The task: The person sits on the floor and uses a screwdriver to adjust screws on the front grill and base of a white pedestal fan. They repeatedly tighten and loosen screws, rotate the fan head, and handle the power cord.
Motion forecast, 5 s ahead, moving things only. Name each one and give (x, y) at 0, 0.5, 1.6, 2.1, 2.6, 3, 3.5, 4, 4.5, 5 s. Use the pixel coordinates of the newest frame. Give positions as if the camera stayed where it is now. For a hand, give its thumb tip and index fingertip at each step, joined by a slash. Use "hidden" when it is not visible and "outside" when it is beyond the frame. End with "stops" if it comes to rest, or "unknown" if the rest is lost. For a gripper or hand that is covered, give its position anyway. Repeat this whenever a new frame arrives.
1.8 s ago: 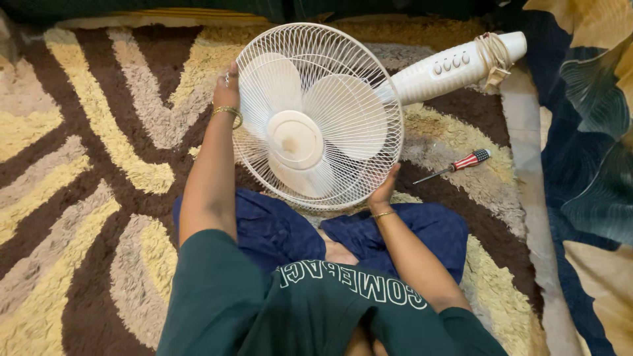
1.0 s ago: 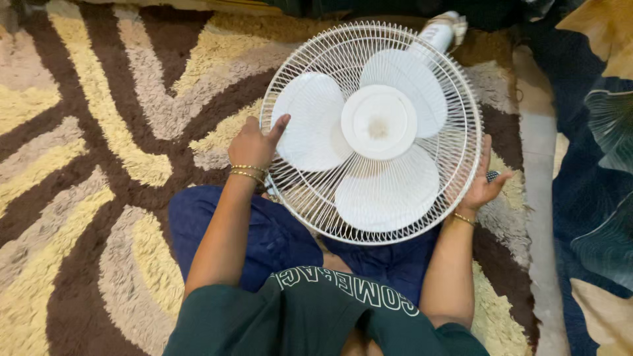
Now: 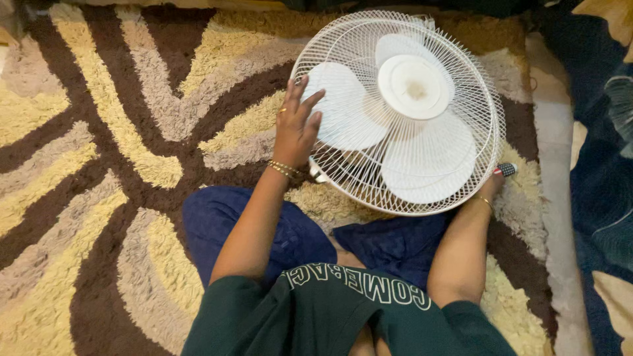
white pedestal fan: (398, 113) (401, 125) (391, 147) (385, 166) (396, 157) (412, 131) (434, 87) (434, 80) (436, 85) (426, 84)
screwdriver with flag-pattern handle: (501, 171) (509, 191) outside outside outside (437, 342) (477, 207) (475, 179) (499, 186) (512, 168)
left hand: (321, 113)/(323, 93) (340, 116)/(342, 95) (363, 199)/(346, 156) (393, 226)/(373, 184) (414, 207)/(395, 166) (439, 178)/(412, 141) (499, 112)/(472, 84) (513, 102)/(485, 73) (482, 52)/(458, 34) (436, 48)/(416, 42)
right hand: (499, 153)/(490, 147) (507, 171)/(514, 168) (456, 236)/(474, 236) (484, 250)/(526, 238) (498, 270)/(519, 261) (454, 260)/(431, 264) (506, 153)/(491, 160) (495, 150)/(479, 158) (519, 157)/(505, 161) (551, 161)/(521, 151)

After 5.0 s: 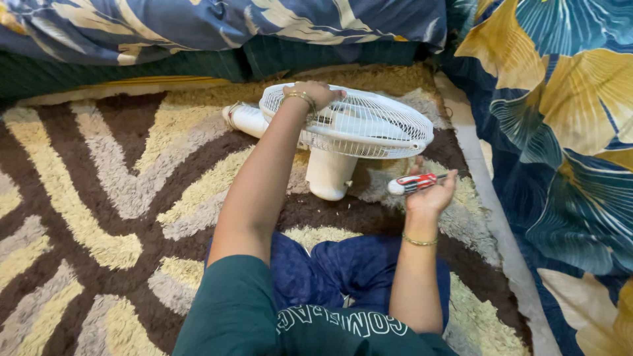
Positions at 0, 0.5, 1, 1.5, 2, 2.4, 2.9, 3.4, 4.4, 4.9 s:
white pedestal fan: (344, 123) (336, 131) (318, 148) (332, 163) (329, 147) (326, 141) (324, 141) (324, 142) (326, 145) (320, 141)
screwdriver with flag-pattern handle: (423, 182) (443, 181) (451, 182) (450, 177) (446, 175) (445, 175) (449, 174) (447, 172) (447, 168) (439, 151)
left hand: (343, 94)/(329, 91) (335, 113)/(317, 102) (350, 149)/(343, 126) (402, 188)/(394, 152) (403, 144)/(390, 117) (397, 125)/(385, 103) (394, 125)/(382, 104) (402, 135)/(383, 104) (407, 148)/(389, 113) (398, 134)/(379, 104)
right hand: (458, 172)/(436, 168) (464, 175)/(455, 169) (465, 174)/(456, 170) (465, 170)/(460, 154) (435, 178)/(463, 155) (439, 175)/(450, 155) (435, 170)/(458, 162) (437, 190)/(466, 177) (447, 194)/(471, 176) (433, 168)/(470, 164)

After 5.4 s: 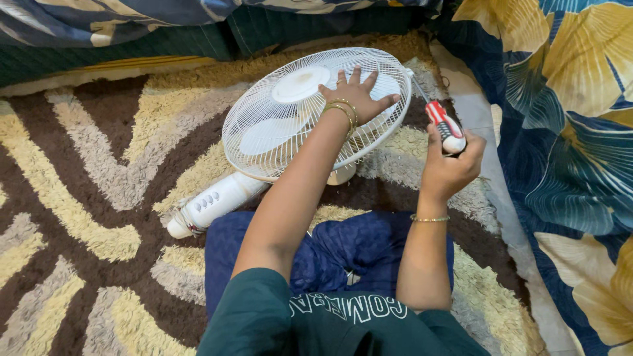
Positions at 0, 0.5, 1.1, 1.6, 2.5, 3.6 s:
white pedestal fan: (315, 115) (329, 134) (329, 153) (328, 161) (325, 163) (323, 156)
screwdriver with flag-pattern handle: (437, 115) (466, 145) hidden hidden hidden hidden
left hand: (398, 101)/(376, 72) (410, 161)/(396, 116) (366, 210)/(365, 167) (269, 176)/(249, 153) (274, 179)/(255, 150) (270, 163)/(255, 134)
right hand: (432, 128)/(460, 138) (470, 152)/(452, 152) (427, 159)/(419, 143) (383, 171)/(415, 149) (385, 163)/(408, 135) (386, 155)/(413, 134)

